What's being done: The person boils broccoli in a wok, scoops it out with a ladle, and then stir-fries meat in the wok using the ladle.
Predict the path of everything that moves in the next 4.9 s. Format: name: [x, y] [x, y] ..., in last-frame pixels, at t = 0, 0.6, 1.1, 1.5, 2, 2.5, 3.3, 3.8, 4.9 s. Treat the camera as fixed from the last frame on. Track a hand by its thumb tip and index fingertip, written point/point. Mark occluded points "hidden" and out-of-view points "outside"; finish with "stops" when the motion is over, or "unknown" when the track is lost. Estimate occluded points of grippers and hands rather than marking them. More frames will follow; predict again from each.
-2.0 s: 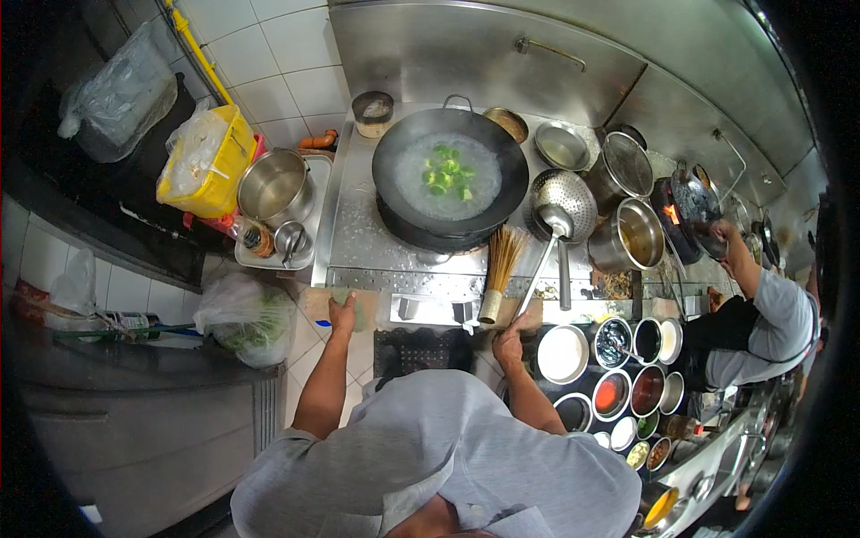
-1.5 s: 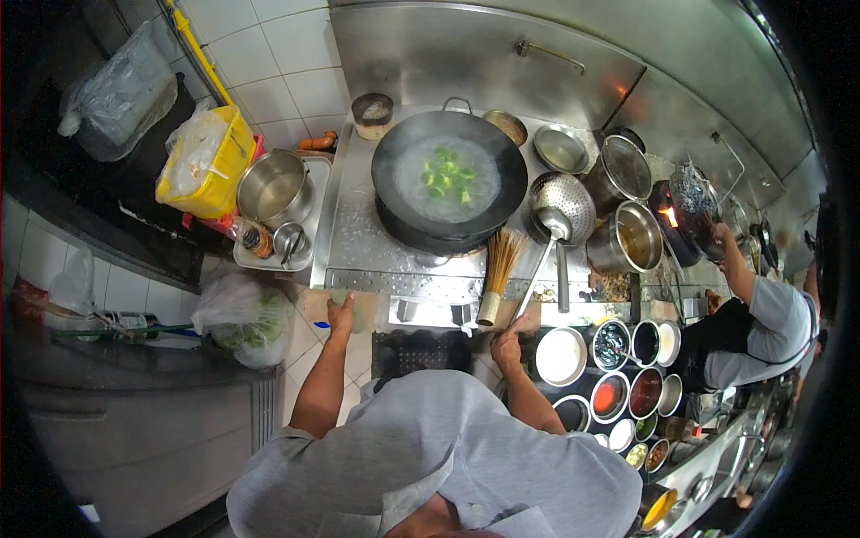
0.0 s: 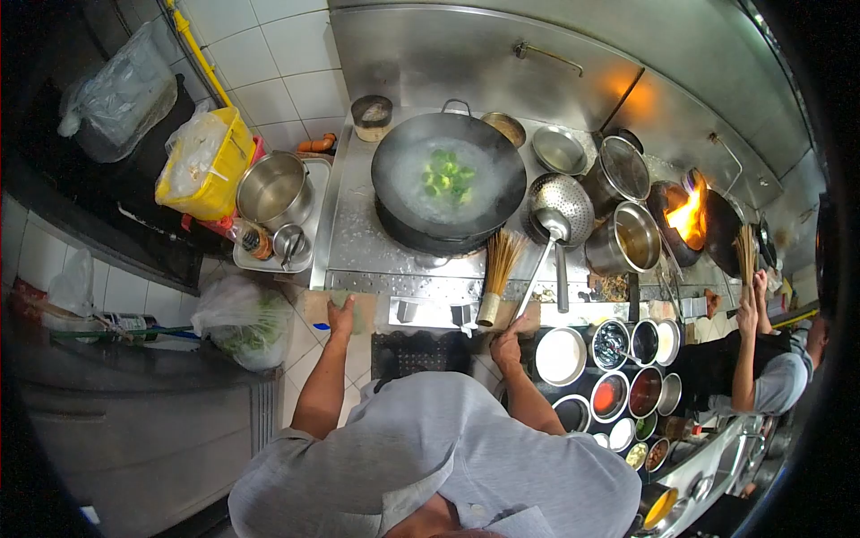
long-handled steel ladle: [547, 250] [547, 253] [530, 206] [474, 190] [463, 193] [464, 192] [473, 202] [486, 211] [459, 202]
broccoli florets: [447, 178] [447, 178] [447, 178] [447, 178] [441, 186] [446, 182] [440, 187] [438, 180] [431, 187]
right hand: [497, 339]/[527, 316] [500, 336]/[525, 317] [513, 314]/[528, 290] [498, 270]/[502, 242] [496, 288]/[501, 258] [484, 274]/[493, 247] [496, 288]/[500, 262] [505, 300]/[506, 277] [494, 290]/[490, 260]

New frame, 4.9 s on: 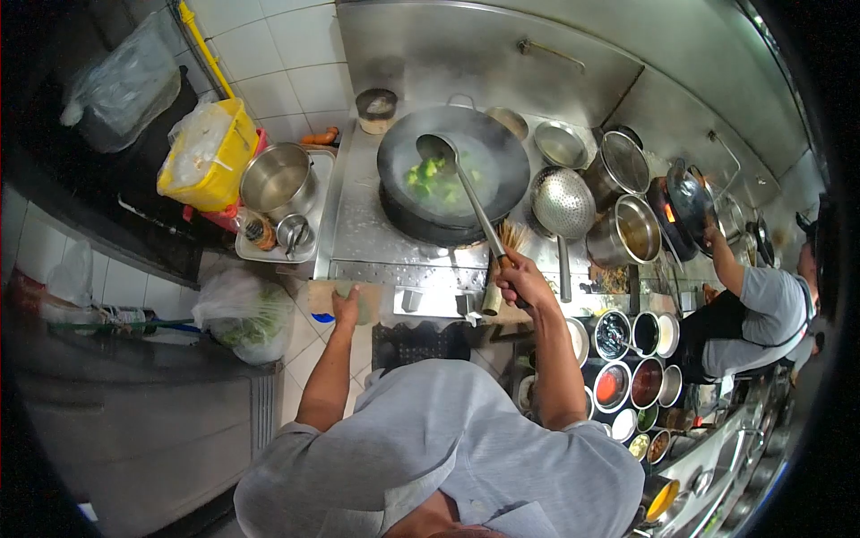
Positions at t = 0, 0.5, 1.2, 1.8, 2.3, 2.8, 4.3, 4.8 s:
long-handled steel ladle: [468, 188] [465, 218] [503, 183] [503, 198] [499, 198] [490, 196] [455, 199] [483, 201]
broccoli florets: [438, 176] [456, 178] [452, 175] [452, 176] [453, 177] [444, 176] stops
right hand: [502, 275]/[498, 246] [513, 318]/[511, 285] [509, 270]/[518, 244] [513, 282]/[520, 257] [513, 291]/[522, 263] [509, 297]/[517, 268] [491, 296]/[491, 263] [508, 294]/[511, 265]

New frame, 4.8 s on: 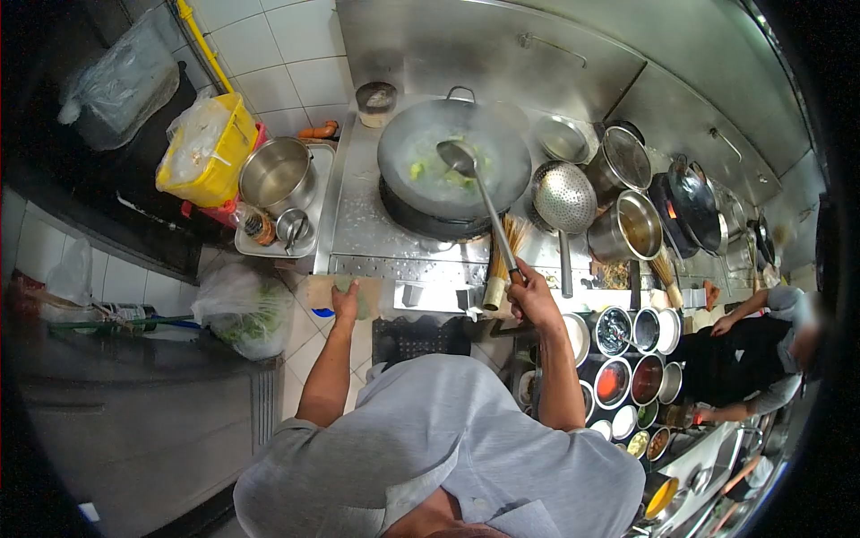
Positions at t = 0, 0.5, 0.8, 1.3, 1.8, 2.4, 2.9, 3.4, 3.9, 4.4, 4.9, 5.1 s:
long-handled steel ladle: [484, 195] [514, 199] [515, 199] [512, 198] [497, 207] [496, 195] [478, 209] [494, 217] [442, 199] [384, 227] [399, 216] [429, 192]
folded green cloth: [351, 296] [351, 296] [350, 297] [352, 297] [352, 297] [352, 297] [352, 297] [351, 297] [349, 296] [334, 329] [331, 333] [339, 315]
right hand: [509, 289]/[512, 260] [537, 292]/[543, 264] [540, 286]/[539, 264] [538, 287]/[537, 262] [532, 279]/[526, 264] [523, 291]/[521, 264] [515, 274]/[518, 269] [539, 293]/[526, 277] [522, 292]/[492, 273] [448, 276]/[444, 267] [480, 322]/[469, 281] [485, 327]/[483, 284]

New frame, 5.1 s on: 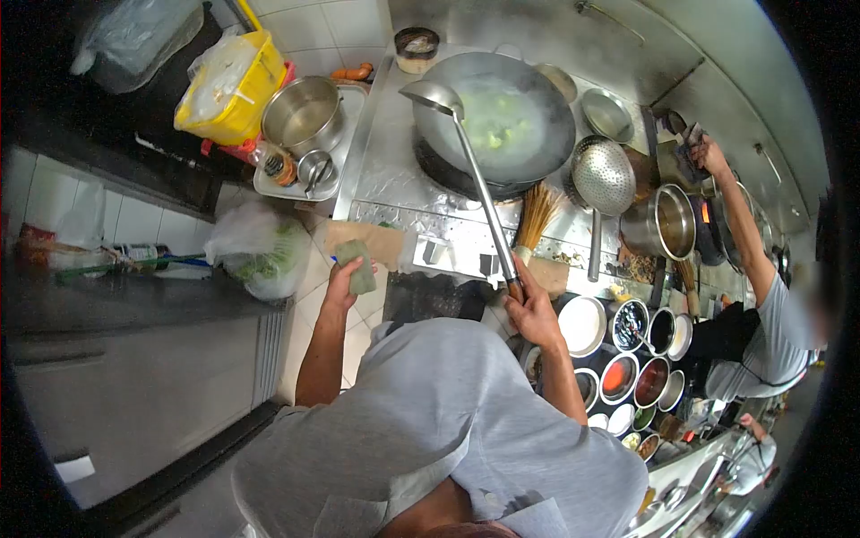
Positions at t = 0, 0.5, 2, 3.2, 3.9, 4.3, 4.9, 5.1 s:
long-handled steel ladle: [468, 148] [530, 162] [579, 223] [581, 222] [597, 211] [608, 178] [577, 156] [583, 157]
large black wok: [494, 120] [494, 120] [497, 116] [494, 117] [495, 122] [506, 135] [555, 145] [560, 135]
broccoli florets: [494, 121] [494, 121] [494, 121] [488, 120] [489, 121] [495, 139] [551, 170] [580, 171]
folded green cloth: [355, 266] [453, 195] [480, 190] [483, 191] [466, 192] [478, 210] [530, 201] [542, 181]
left hand: [360, 256]/[365, 251] [439, 165]/[458, 177] [481, 171]/[486, 175] [489, 174]/[493, 178] [469, 181]/[469, 180] [480, 197]/[477, 195] [536, 185]/[533, 180] [551, 168]/[541, 159]
right hand: [508, 303]/[513, 257] [533, 271]/[543, 239] [524, 302]/[536, 299] [526, 299]/[539, 296] [545, 307]/[550, 305] [569, 303]/[578, 283] [573, 281]/[582, 249] [575, 273]/[587, 240]

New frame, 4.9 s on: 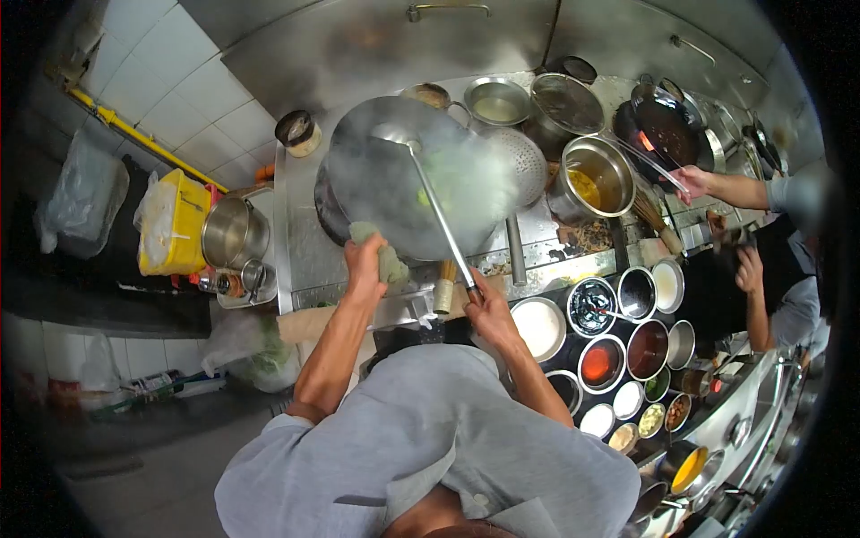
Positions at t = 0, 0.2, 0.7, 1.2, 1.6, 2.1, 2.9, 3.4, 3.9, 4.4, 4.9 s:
long-handled steel ladle: [423, 182] [430, 179] [474, 138] [498, 152] [590, 196] [599, 206] [561, 202] [381, 214] [510, 269] [676, 407] [678, 406]
large black wok: [410, 178] [416, 163] [450, 115] [370, 179] [359, 196] [369, 176] stops
broccoli florets: [441, 192] [474, 177] [506, 174] stops
folded green cloth: [382, 254] [386, 230] [410, 165] [313, 247] [330, 279] [365, 251] [331, 319] [327, 317] [331, 332] stops
left hand: [381, 237]/[378, 234] [388, 214]/[382, 208] [423, 162]/[383, 147] [312, 234]/[309, 228] [328, 262]/[324, 269] [359, 235]/[358, 243] [329, 313]/[315, 305] [329, 312]/[311, 309] [341, 334]/[325, 318] [406, 378]/[403, 372] [374, 386]/[373, 385]
right hand: [470, 305]/[471, 268] [471, 296]/[472, 258] [471, 270]/[486, 225] [495, 307]/[513, 271] [549, 324]/[571, 292] [593, 286]/[597, 283] [565, 349]/[572, 319] [402, 325]/[415, 286] [466, 420]/[476, 387] [610, 458]/[626, 440] [636, 439]/[641, 435]

